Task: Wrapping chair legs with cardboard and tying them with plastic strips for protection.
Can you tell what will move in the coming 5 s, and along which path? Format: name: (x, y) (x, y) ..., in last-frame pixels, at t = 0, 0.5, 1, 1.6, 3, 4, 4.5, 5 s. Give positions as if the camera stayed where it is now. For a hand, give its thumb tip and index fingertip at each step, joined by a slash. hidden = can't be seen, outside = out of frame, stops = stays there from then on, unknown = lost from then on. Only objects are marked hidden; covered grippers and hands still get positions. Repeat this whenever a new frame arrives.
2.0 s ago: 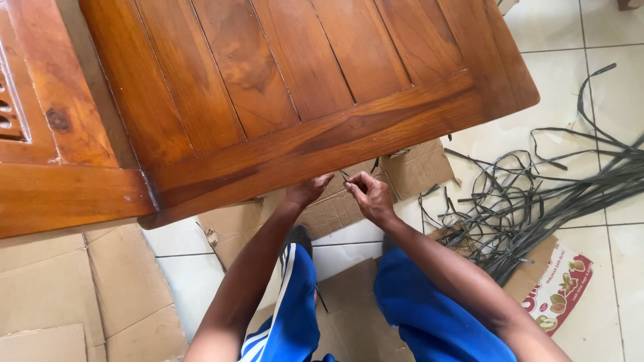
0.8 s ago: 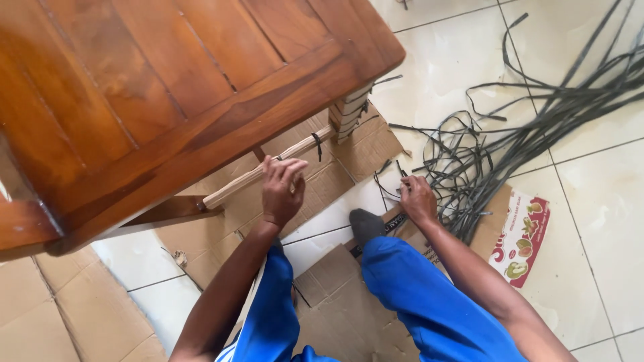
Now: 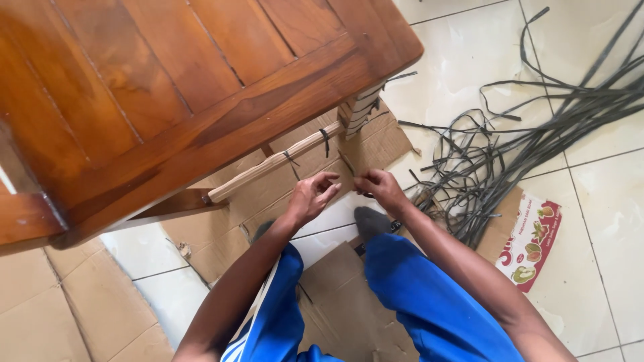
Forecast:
black plastic strip: (359, 191) (314, 186) (314, 202) (299, 192) (287, 173) (278, 169) (280, 170) (291, 171)
left hand: (338, 189)/(338, 179) (299, 171)/(298, 172) (270, 177)/(260, 168) (269, 168)/(264, 169) (264, 165)/(267, 163) (270, 171)/(264, 179) (264, 172)/(262, 177) (267, 176)/(266, 184)
right hand: (354, 180)/(355, 181) (318, 192)/(319, 193) (301, 197)/(300, 194) (286, 174)/(289, 169) (280, 154)/(279, 159) (279, 141)/(279, 143) (286, 169)/(284, 187) (290, 170)/(285, 166)

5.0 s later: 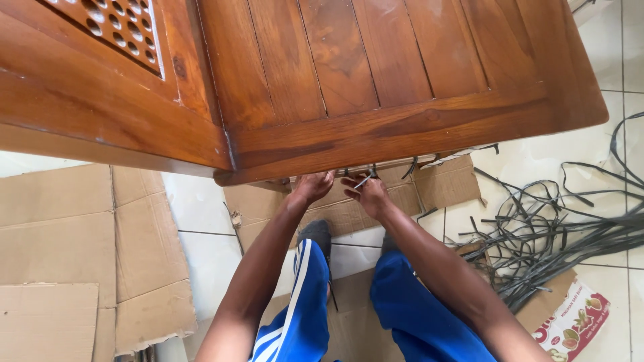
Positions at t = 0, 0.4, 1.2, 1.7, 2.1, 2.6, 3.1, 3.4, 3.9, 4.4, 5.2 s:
black plastic strip: (354, 178) (347, 177) (352, 180) (350, 179) (349, 175) (351, 175) (347, 170) (346, 169) (344, 167) (345, 168) (349, 171)
left hand: (331, 175)/(326, 183) (333, 173)/(324, 182) (325, 165)/(331, 163) (345, 161)/(343, 156) (342, 161)/(332, 175) (361, 163)/(337, 184) (356, 170)/(344, 174) (348, 169)/(340, 168) (344, 169)/(338, 166) (351, 164)/(336, 176) (325, 160)/(326, 165)
right hand: (356, 176)/(351, 172) (354, 179)/(350, 172) (350, 192)/(350, 190) (349, 190)/(348, 186) (350, 194)/(348, 188) (355, 176)/(351, 179) (356, 165)/(360, 163) (353, 165)/(354, 167) (351, 169)/(349, 173) (354, 167)/(352, 167) (360, 185)/(357, 182)

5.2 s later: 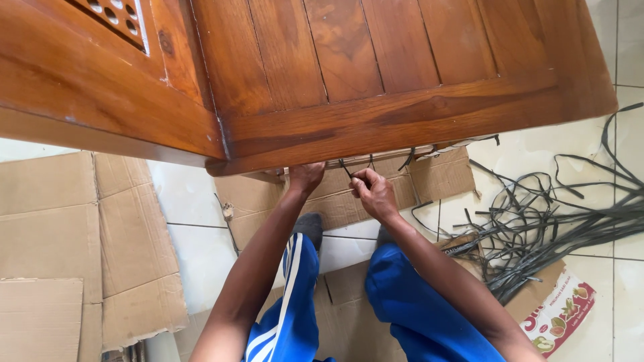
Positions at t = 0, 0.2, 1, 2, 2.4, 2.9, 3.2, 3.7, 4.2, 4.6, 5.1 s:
left hand: (319, 155)/(320, 160) (323, 159)/(320, 164) (340, 161)/(331, 166) (344, 164)/(331, 160) (346, 160)/(330, 164) (352, 162)/(327, 173) (351, 162)/(330, 182) (334, 165)/(329, 160) (329, 169)/(326, 166) (350, 164)/(326, 172) (350, 166)/(327, 178)
right hand: (355, 181)/(352, 178) (356, 179)/(353, 177) (346, 161)/(343, 159) (344, 165)/(343, 162) (343, 168)/(340, 164) (345, 165)/(343, 160) (344, 168)/(342, 162) (344, 181)/(347, 179) (350, 189)/(349, 188) (352, 190)/(350, 190) (363, 218)/(364, 220)

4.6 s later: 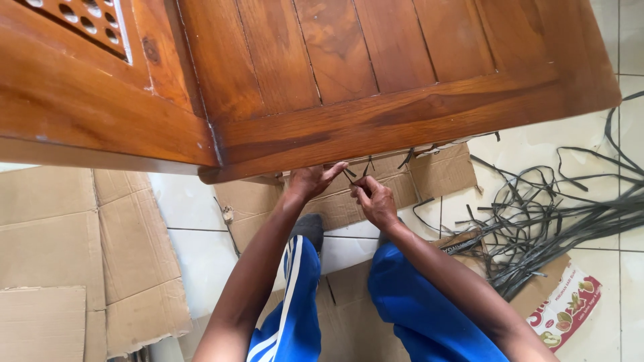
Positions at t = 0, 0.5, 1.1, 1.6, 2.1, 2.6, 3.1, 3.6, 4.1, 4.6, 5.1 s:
black plastic strip: hidden hidden hidden (465, 218) (465, 218) (464, 220) (486, 212) (400, 220) (374, 213) (352, 202) (384, 180)
left hand: (351, 163)/(326, 170) (351, 164)/(328, 177) (338, 168)/(324, 161) (391, 241)/(390, 240) (390, 252)/(393, 251) (392, 251)/(393, 249) (392, 245)/(394, 242) (385, 217)/(385, 204) (365, 209)/(366, 204) (304, 174)/(306, 177) (322, 178)/(322, 175)
right hand: (354, 189)/(351, 188) (365, 216)/(366, 217) (374, 221)/(375, 224) (390, 228)/(389, 229) (464, 226)/(465, 221) (460, 229)/(464, 218) (468, 219)/(467, 213) (393, 220)/(397, 210) (379, 219)/(377, 214) (375, 218)/(372, 220) (410, 201)/(403, 185)

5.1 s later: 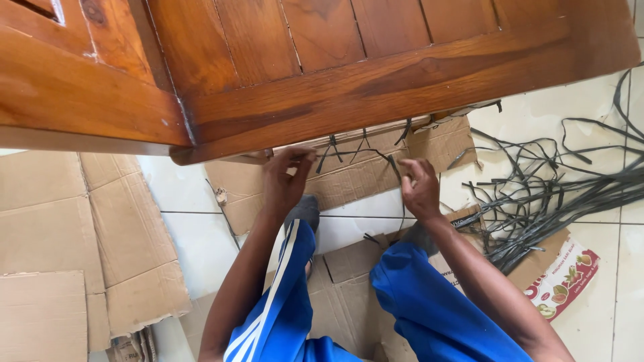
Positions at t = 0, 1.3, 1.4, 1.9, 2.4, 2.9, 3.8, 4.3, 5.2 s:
black plastic strip: (378, 155) (321, 184) (325, 183) (325, 183) (324, 182) (307, 158) (311, 140) (326, 153) (314, 161)
left hand: (316, 152)/(316, 150) (317, 151)/(309, 154) (314, 147)/(310, 154) (309, 140)/(308, 146) (306, 147)/(307, 149) (305, 145)/(305, 144) (307, 143)/(309, 145) (310, 141)/(311, 149) (309, 147)/(308, 145)
right hand: (406, 178)/(399, 162) (314, 158)/(313, 160) (317, 160)/(315, 162) (312, 159)/(314, 157) (315, 162)/(310, 162) (313, 158)/(310, 164) (322, 132)/(323, 148) (324, 156)/(325, 139) (315, 164)/(316, 167)

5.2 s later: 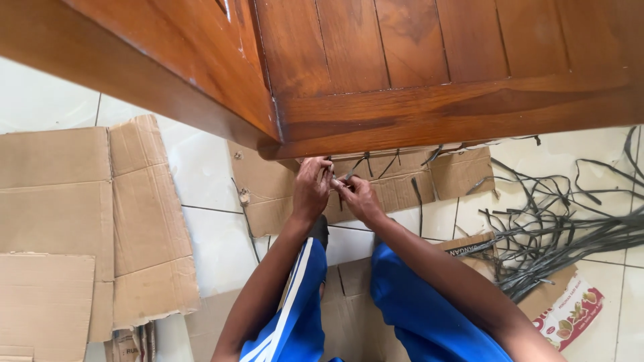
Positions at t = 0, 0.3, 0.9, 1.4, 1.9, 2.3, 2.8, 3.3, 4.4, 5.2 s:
black plastic strip: (335, 181) (330, 174) (331, 169) (331, 166) (336, 165) (338, 163) (337, 161) (336, 161) (334, 162) (334, 166)
left hand: (331, 168)/(331, 166) (331, 173)/(329, 171) (332, 174)/(333, 172) (326, 180)/(324, 168) (335, 173)/(337, 167) (338, 164)/(341, 159) (331, 167)/(335, 159) (331, 164)/(333, 156) (333, 168)/(334, 166) (319, 169)/(328, 166)
right hand: (334, 184)/(333, 187) (330, 188)/(328, 195) (338, 159)/(343, 165) (335, 168)/(333, 161) (337, 162)/(335, 158) (338, 166)/(336, 162) (342, 166)/(338, 164) (341, 164)/(341, 159) (339, 167)/(336, 162) (342, 184)/(339, 177)

